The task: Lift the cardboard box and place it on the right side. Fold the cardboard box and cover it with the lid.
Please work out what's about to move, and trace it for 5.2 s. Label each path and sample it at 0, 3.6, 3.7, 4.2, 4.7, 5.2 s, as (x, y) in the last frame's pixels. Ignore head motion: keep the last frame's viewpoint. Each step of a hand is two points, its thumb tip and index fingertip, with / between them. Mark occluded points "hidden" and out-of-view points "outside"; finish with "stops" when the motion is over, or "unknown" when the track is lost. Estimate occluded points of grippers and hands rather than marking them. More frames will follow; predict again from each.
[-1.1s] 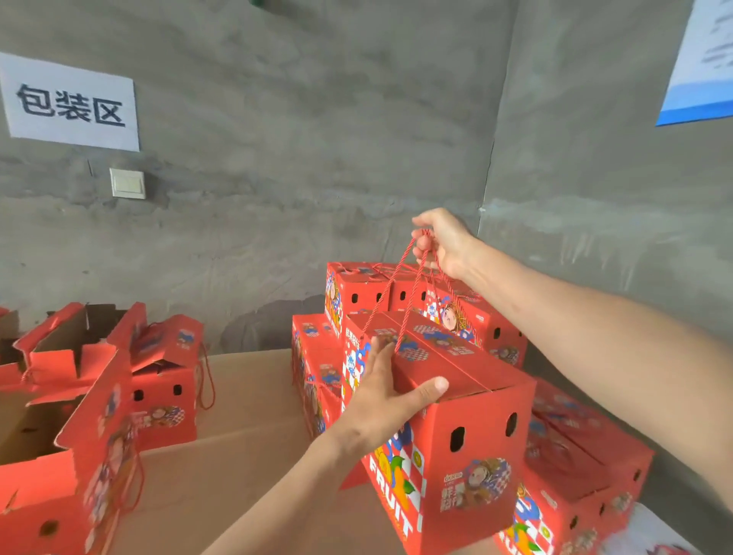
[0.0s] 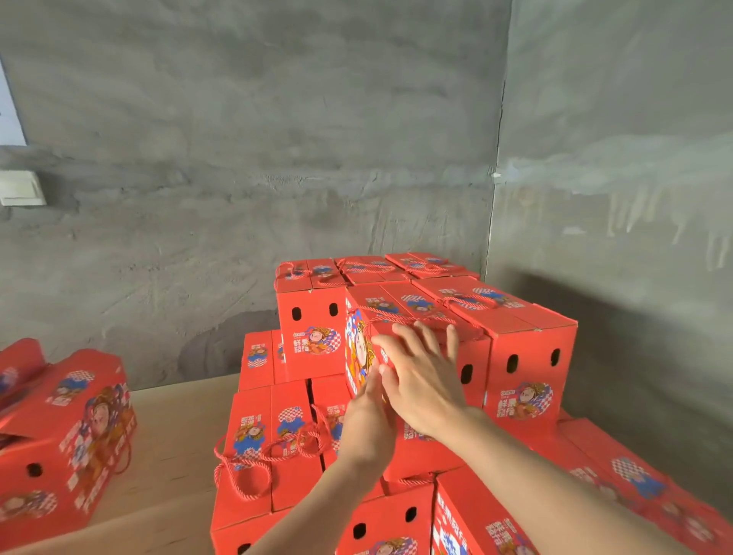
red cardboard fruit gift box: (412, 355) (363, 425) stops
right hand: (382, 361)/(370, 332) outside outside outside outside outside

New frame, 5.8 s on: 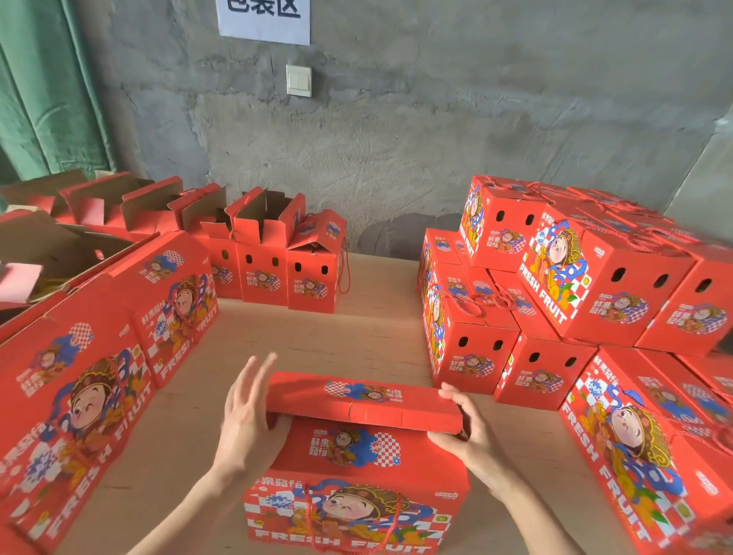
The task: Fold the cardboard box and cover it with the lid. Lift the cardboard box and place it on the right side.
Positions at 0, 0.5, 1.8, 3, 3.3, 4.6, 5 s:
red cardboard fruit gift box: (357, 467) (348, 466) (353, 468) (373, 454) (391, 465) (395, 440) (393, 435)
left hand: (278, 415)/(270, 355) (317, 412)/(292, 375) (378, 416)/(357, 367) (348, 403)/(318, 366) (344, 429)/(348, 479) (347, 417)/(353, 388) (354, 415)/(351, 378)
right hand: (429, 440)/(433, 397) (433, 418)/(422, 390) (427, 420)/(408, 397) (420, 463)/(427, 416) (462, 471)/(470, 510) (382, 303)/(380, 309) (385, 331)/(376, 328)

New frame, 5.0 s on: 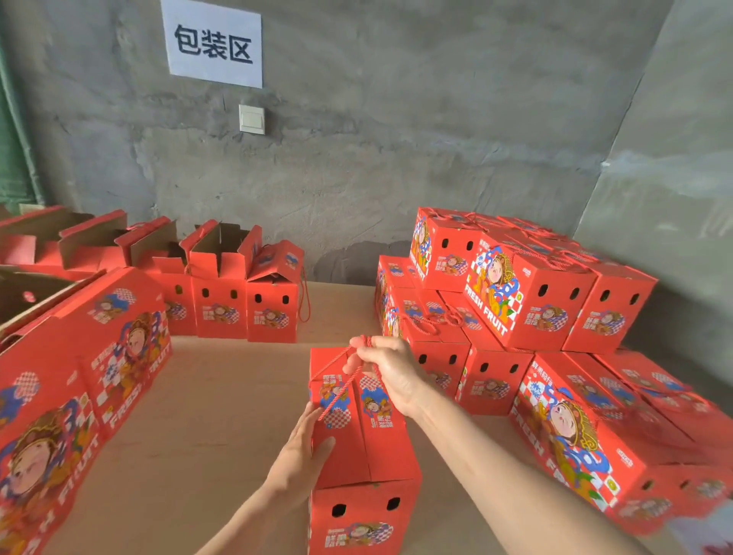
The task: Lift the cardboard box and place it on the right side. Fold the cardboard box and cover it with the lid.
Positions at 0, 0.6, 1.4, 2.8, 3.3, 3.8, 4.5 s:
red cardboard fruit gift box: (363, 458) (412, 400) (475, 303) (473, 285) stops
red cardboard fruit gift box: (276, 294) (276, 294) (276, 294) (276, 294) (275, 290) (277, 292) (285, 358)
red cardboard fruit gift box: (222, 284) (222, 284) (222, 284) (222, 284) (222, 280) (224, 283) (195, 352)
left hand: (331, 436)/(325, 401) (394, 383)/(359, 329) (470, 290)/(468, 273) unknown
right hand: (358, 352)/(349, 350) (392, 242)/(391, 247) (493, 244)/(503, 235) unknown

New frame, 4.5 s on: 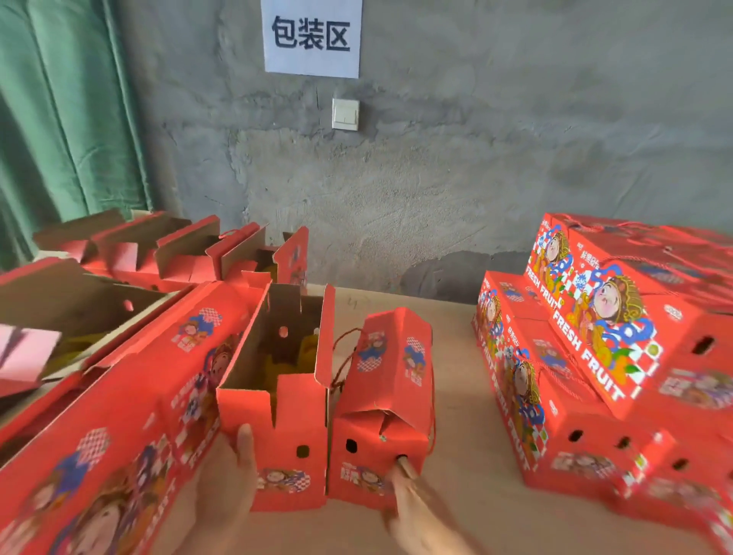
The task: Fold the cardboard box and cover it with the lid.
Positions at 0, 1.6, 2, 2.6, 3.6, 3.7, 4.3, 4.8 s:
red cardboard fruit gift box: (384, 412) outside outside outside outside outside outside outside
red cardboard fruit gift box: (281, 400) outside stops
left hand: (239, 423)/(239, 443) outside unknown
right hand: (387, 495)/(379, 449) outside/(608, 554) unknown

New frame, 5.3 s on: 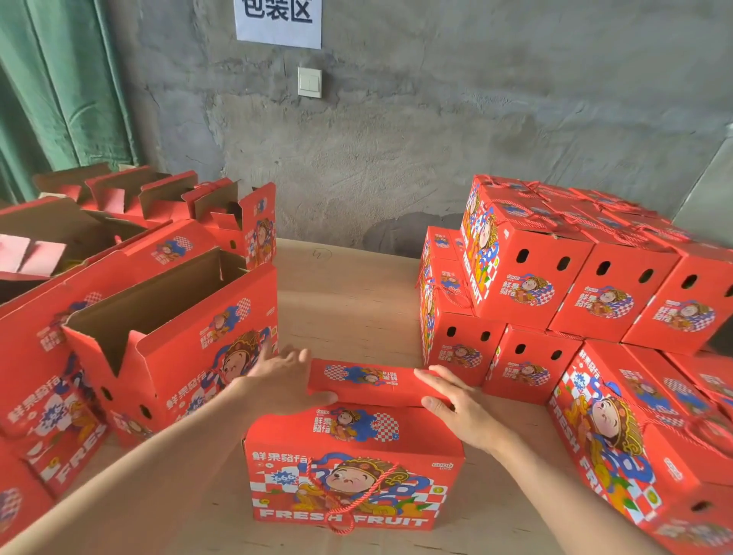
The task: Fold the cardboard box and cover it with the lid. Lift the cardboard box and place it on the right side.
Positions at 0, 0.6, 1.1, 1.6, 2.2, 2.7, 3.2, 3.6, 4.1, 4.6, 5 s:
red cardboard fruit gift box: (353, 446) (356, 445) (360, 438) (358, 437) (363, 436) (375, 451) (394, 452) (420, 474) (438, 506) (455, 537) (526, 503)
left hand: (337, 392)/(309, 358) (354, 400)/(344, 351) (336, 398)/(344, 357) (326, 385)/(331, 351) (272, 366)/(265, 367) (313, 419)/(275, 385) (325, 372)/(286, 370) (349, 377)/(338, 407) (398, 336)/(422, 324) (365, 395)/(362, 396) (424, 408)/(431, 384)
right hand: (423, 397)/(413, 369) (421, 400)/(412, 371) (421, 400)/(412, 372) (423, 396)/(411, 372) (403, 404)/(388, 380) (400, 399)/(389, 378) (416, 426)/(421, 392) (460, 440)/(459, 462) (437, 379)/(434, 361) (404, 333)/(405, 336) (477, 286)/(481, 294)

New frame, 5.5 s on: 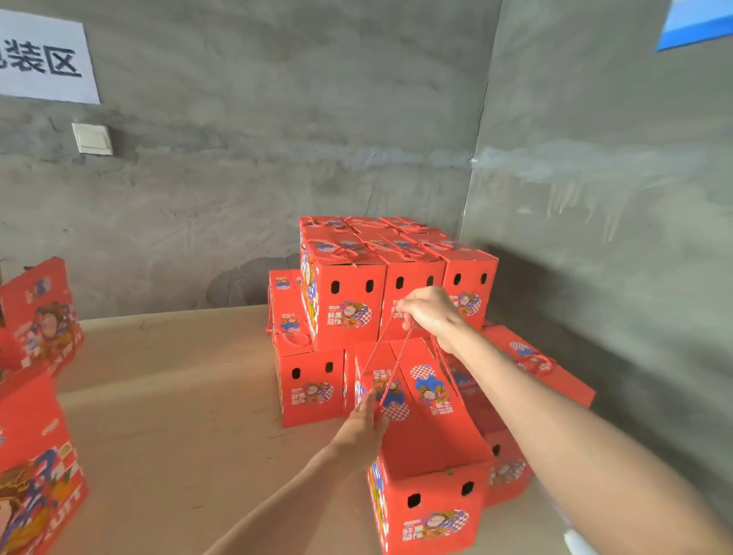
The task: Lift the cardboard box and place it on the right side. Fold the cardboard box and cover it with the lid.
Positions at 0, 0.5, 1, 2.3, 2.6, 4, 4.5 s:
red cardboard fruit gift box: (421, 441) (432, 438) (423, 425) (28, 501) stops
red cardboard fruit gift box: (32, 469) (32, 469) (32, 469) outside outside hidden hidden
left hand: (382, 411)/(375, 381) (439, 497)/(401, 445) (418, 455)/(396, 434) outside outside unknown
right hand: (401, 308)/(401, 320) (385, 432)/(372, 409) (383, 404)/(388, 381) outside outside unknown

